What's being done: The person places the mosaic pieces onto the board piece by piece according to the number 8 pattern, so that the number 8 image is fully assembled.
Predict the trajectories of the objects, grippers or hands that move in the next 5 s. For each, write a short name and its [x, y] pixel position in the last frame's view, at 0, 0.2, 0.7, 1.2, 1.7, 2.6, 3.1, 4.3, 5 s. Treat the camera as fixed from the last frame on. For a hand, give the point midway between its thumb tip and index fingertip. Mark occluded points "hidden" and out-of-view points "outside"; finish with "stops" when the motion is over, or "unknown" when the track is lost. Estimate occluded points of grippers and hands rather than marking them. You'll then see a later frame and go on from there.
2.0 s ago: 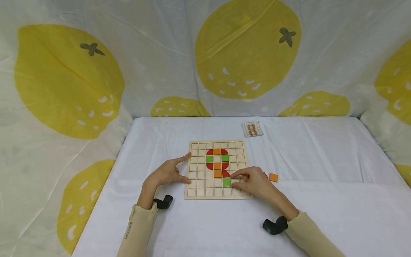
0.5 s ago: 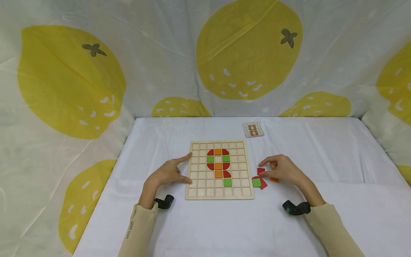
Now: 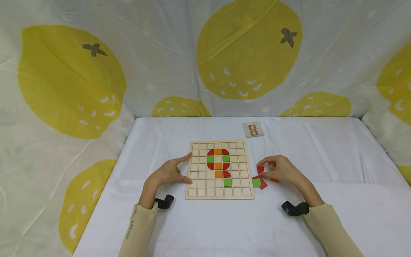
red quarter-circle tile: [260, 170] [259, 169] [259, 171] [255, 168] [232, 189] [229, 191] stops
orange square tile: [274, 181] [274, 181] [274, 181] [274, 181] [274, 181] [274, 181] [274, 181] [274, 181] [272, 171]
right hand: [256, 173] [255, 173] [256, 174] [251, 173] [228, 190] [225, 192] [225, 192] [272, 173] [271, 174]

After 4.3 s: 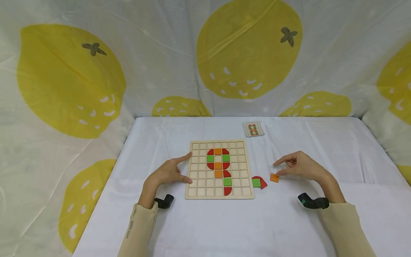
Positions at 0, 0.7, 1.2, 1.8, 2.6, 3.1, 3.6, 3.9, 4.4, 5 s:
orange square tile: [275, 178] [271, 172] [256, 167] [223, 188] [219, 191] stops
green square tile: [256, 183] [256, 183] [256, 183] [256, 183] [256, 183] [256, 183] [256, 183] [256, 183] [256, 179] [258, 171]
right hand: [272, 173] [271, 174] [256, 170] [222, 190] [216, 192] [216, 193] [231, 183] [249, 178] [254, 182] [257, 174]

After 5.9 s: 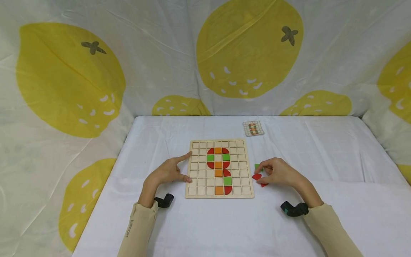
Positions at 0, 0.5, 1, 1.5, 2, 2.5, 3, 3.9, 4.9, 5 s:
red quarter-circle tile: [257, 176] [256, 175] [248, 171] [226, 174] [213, 172] stops
right hand: [253, 180] [254, 178] [246, 175] [223, 176] [209, 175] [206, 175] [205, 175] [225, 168] [257, 168] [256, 168]

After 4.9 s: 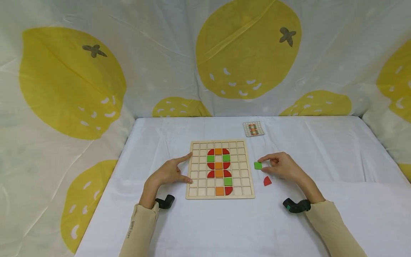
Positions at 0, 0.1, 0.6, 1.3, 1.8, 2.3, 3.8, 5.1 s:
green square tile: [258, 166] [257, 166] [256, 165] [229, 174] [212, 182] stops
right hand: [258, 169] [257, 168] [255, 167] [226, 176] [208, 185] [207, 184] [257, 178] [262, 182]

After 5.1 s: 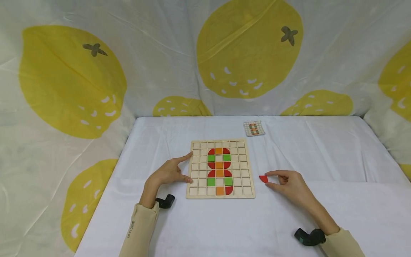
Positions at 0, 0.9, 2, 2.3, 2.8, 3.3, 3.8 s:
red quarter-circle tile: [264, 178] [230, 185] [210, 191] stops
right hand: [263, 182] [228, 188] [207, 193] stops

